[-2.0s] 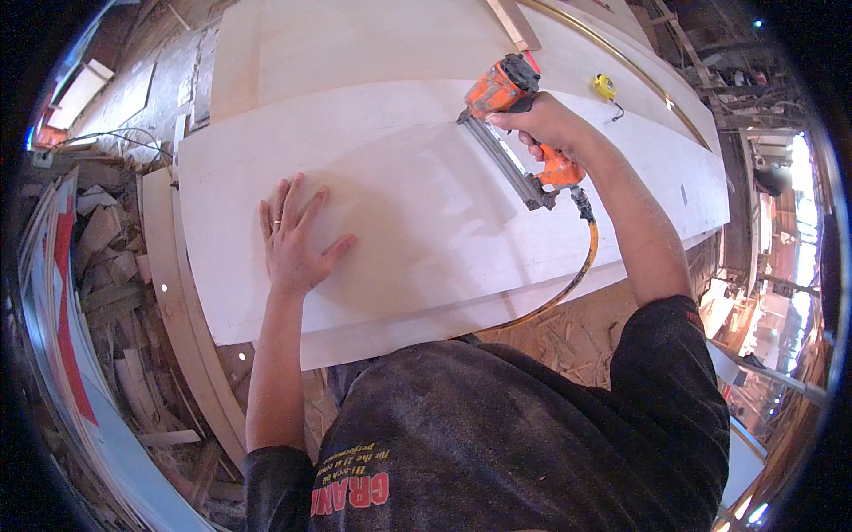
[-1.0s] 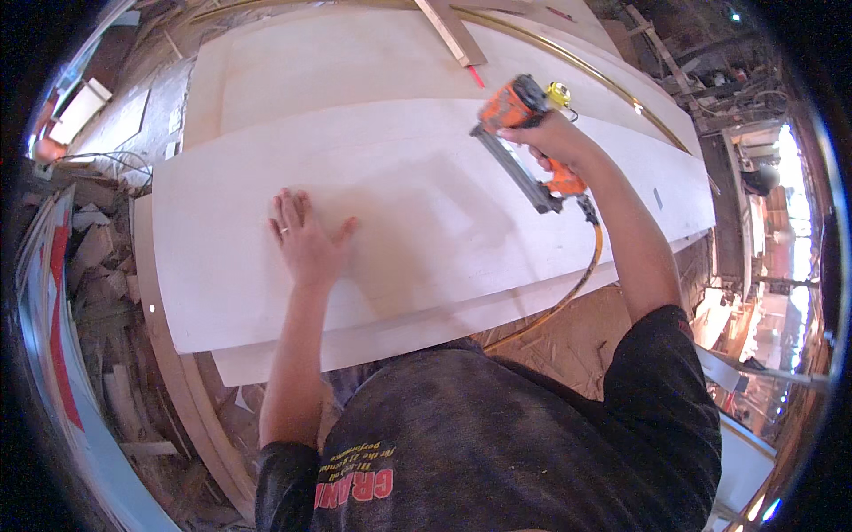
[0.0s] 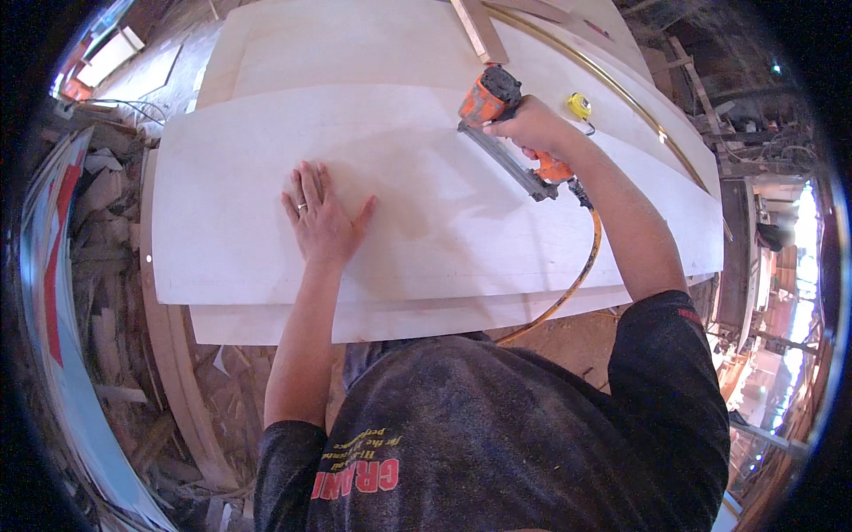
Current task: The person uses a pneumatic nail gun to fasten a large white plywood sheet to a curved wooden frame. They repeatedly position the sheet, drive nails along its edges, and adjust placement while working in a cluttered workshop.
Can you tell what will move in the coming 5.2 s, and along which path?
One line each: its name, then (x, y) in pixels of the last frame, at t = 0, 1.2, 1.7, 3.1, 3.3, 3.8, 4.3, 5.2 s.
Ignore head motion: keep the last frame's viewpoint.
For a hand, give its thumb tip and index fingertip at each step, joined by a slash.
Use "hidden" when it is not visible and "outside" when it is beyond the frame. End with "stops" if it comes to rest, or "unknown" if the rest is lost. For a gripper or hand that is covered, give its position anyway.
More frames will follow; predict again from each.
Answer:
orange pneumatic nail gun: (505, 118) (592, 143) (569, 144) (654, 209) (654, 199) (600, 148) (598, 146) (612, 151)
left hand: (369, 198)/(317, 163) (360, 200)/(312, 165) (356, 202)/(309, 165) (357, 198)/(310, 167) (426, 208)/(393, 168) (541, 223)/(527, 180) (542, 221)/(527, 179) (533, 219)/(519, 176)
right hand: (487, 131)/(496, 128) (575, 137)/(581, 145) (555, 143)/(558, 147) (639, 205)/(644, 209) (641, 197)/(647, 202) (589, 152)/(592, 155) (588, 153)/(589, 153) (603, 152)/(608, 158)

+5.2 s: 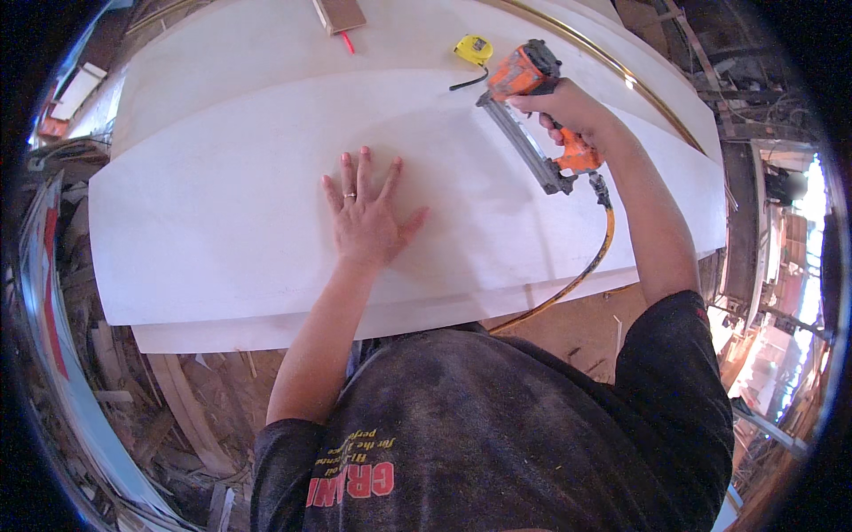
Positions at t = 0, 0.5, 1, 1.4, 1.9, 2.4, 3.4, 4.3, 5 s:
orange pneumatic nail gun: (528, 101) (537, 111) (539, 112) (538, 110) (589, 127) (583, 129) (581, 129) (612, 133) (601, 125)
right hand: (510, 104)/(528, 112) (521, 114)/(534, 119) (524, 117)/(531, 119) (520, 118)/(530, 119) (574, 119)/(583, 132) (566, 123)/(577, 137) (566, 126)/(579, 140) (598, 135)/(602, 138) (591, 130)/(595, 131)

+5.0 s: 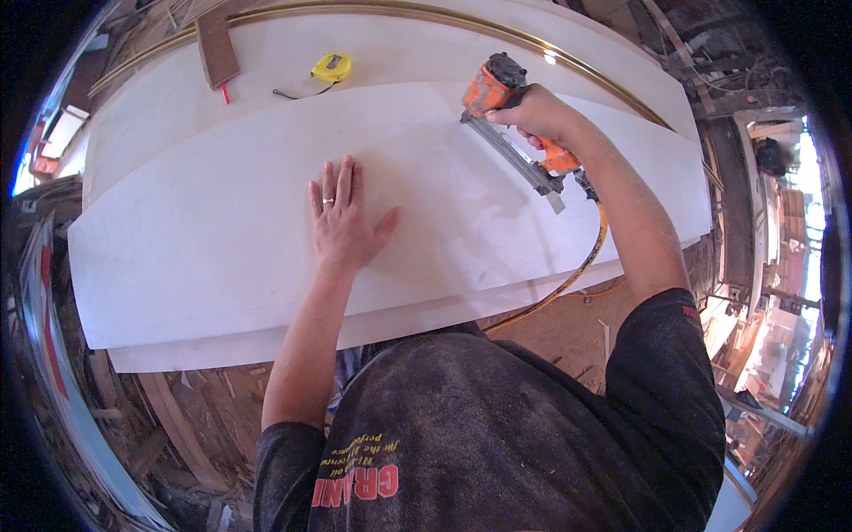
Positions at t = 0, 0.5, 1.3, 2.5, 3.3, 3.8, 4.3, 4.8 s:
orange pneumatic nail gun: (506, 110) (511, 111) (545, 122) (623, 169) (589, 127) (588, 126) (587, 125) (611, 133)
right hand: (491, 119)/(502, 120) (497, 119)/(503, 117) (532, 121)/(544, 130) (608, 163)/(612, 167) (576, 130)/(580, 131) (577, 131)/(581, 133) (576, 130)/(583, 133) (599, 132)/(607, 138)

